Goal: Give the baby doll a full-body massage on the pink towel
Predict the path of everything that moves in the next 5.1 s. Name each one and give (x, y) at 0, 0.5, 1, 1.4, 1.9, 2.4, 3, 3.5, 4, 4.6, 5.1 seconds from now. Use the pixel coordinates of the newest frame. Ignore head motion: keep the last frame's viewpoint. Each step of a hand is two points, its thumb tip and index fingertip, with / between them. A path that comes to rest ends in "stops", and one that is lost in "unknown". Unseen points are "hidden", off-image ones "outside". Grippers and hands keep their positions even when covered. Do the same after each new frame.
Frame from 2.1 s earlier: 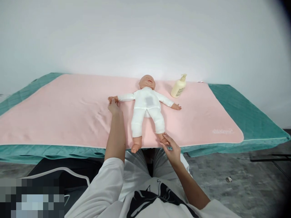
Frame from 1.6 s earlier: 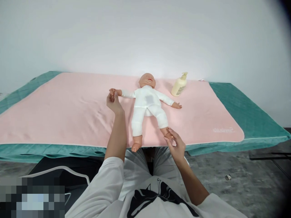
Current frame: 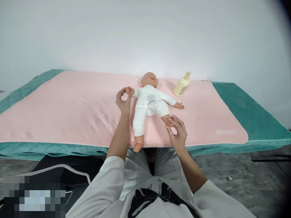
left hand: (131, 93)/(126, 89) (114, 94)/(113, 94) (114, 95)/(114, 95) (118, 92)/(115, 91) (142, 98)/(139, 92) (145, 100)/(144, 95) (132, 92)/(126, 87) (117, 92)/(116, 91) (113, 94)/(117, 95) (123, 92)/(118, 90) (145, 101)/(145, 96)
right hand: (168, 126)/(169, 119) (169, 141)/(171, 132) (164, 143)/(167, 134) (170, 139)/(173, 131) (166, 122)/(169, 115) (161, 112)/(164, 103) (167, 124)/(172, 114) (165, 140)/(171, 130) (164, 142)/(168, 132) (169, 137)/(175, 128) (166, 119)/(170, 111)

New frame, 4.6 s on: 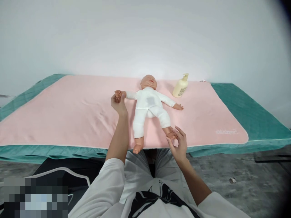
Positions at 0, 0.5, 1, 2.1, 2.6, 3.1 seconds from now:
left hand: (122, 94)/(118, 93) (144, 102)/(144, 98) (144, 103)/(145, 99) (115, 96)/(115, 94) unknown
right hand: (169, 138)/(174, 129) (165, 120)/(168, 112) (164, 116)/(165, 111) (169, 143)/(170, 136) (163, 145)/(165, 136) (174, 127)/(171, 122)

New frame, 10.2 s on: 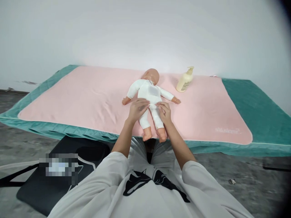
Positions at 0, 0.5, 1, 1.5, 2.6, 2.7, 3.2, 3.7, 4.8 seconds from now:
left hand: (148, 106)/(149, 104) (149, 100)/(147, 105) (146, 99)/(148, 103) (149, 99)/(150, 102) (151, 93)/(148, 98) (149, 92)/(148, 96) (148, 93)/(149, 95) (148, 93)/(150, 88) (148, 88)/(150, 88)
right hand: (160, 107)/(155, 106) (156, 100)/(155, 105) (156, 101)/(153, 102) (155, 100)/(152, 102) (157, 95)/(153, 98) (158, 94)/(154, 96) (156, 94)/(151, 94) (155, 93)/(151, 90) (155, 88)/(151, 88)

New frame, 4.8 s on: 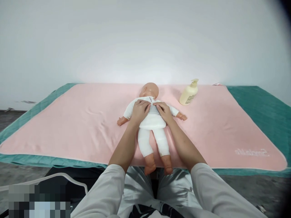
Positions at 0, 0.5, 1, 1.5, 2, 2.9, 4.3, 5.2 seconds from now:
left hand: (150, 105)/(152, 105) (150, 105)/(151, 101) (150, 106)/(152, 102) (146, 118)/(149, 116) (148, 130)/(152, 126) (151, 122)/(153, 123) (150, 121)/(153, 117) (151, 119)/(153, 114)
right hand: (157, 105)/(153, 105) (158, 105)/(154, 103) (157, 105)/(153, 102) (166, 114)/(161, 111) (162, 128)/(156, 126) (159, 119)/(155, 122) (159, 118)/(154, 116) (160, 116)/(155, 113)

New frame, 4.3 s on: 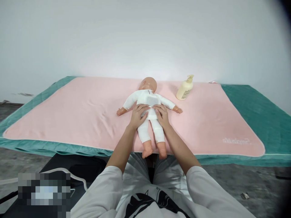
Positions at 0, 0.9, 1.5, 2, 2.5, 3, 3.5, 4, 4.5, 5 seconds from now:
left hand: (148, 112)/(151, 109) (148, 110)/(150, 106) (148, 106)/(150, 103) (149, 104)/(150, 100) (150, 99)/(150, 100) (149, 100)/(151, 98) (149, 100)/(151, 98) (149, 105)/(152, 103) (148, 114)/(151, 116) (148, 115)/(151, 116)
right hand: (156, 110)/(152, 108) (157, 108)/(152, 106) (156, 105)/(151, 103) (154, 102)/(152, 98) (153, 99)/(149, 99) (153, 100)/(150, 97) (153, 99)/(149, 97) (156, 104)/(152, 100) (159, 117)/(152, 117) (157, 115)/(152, 116)

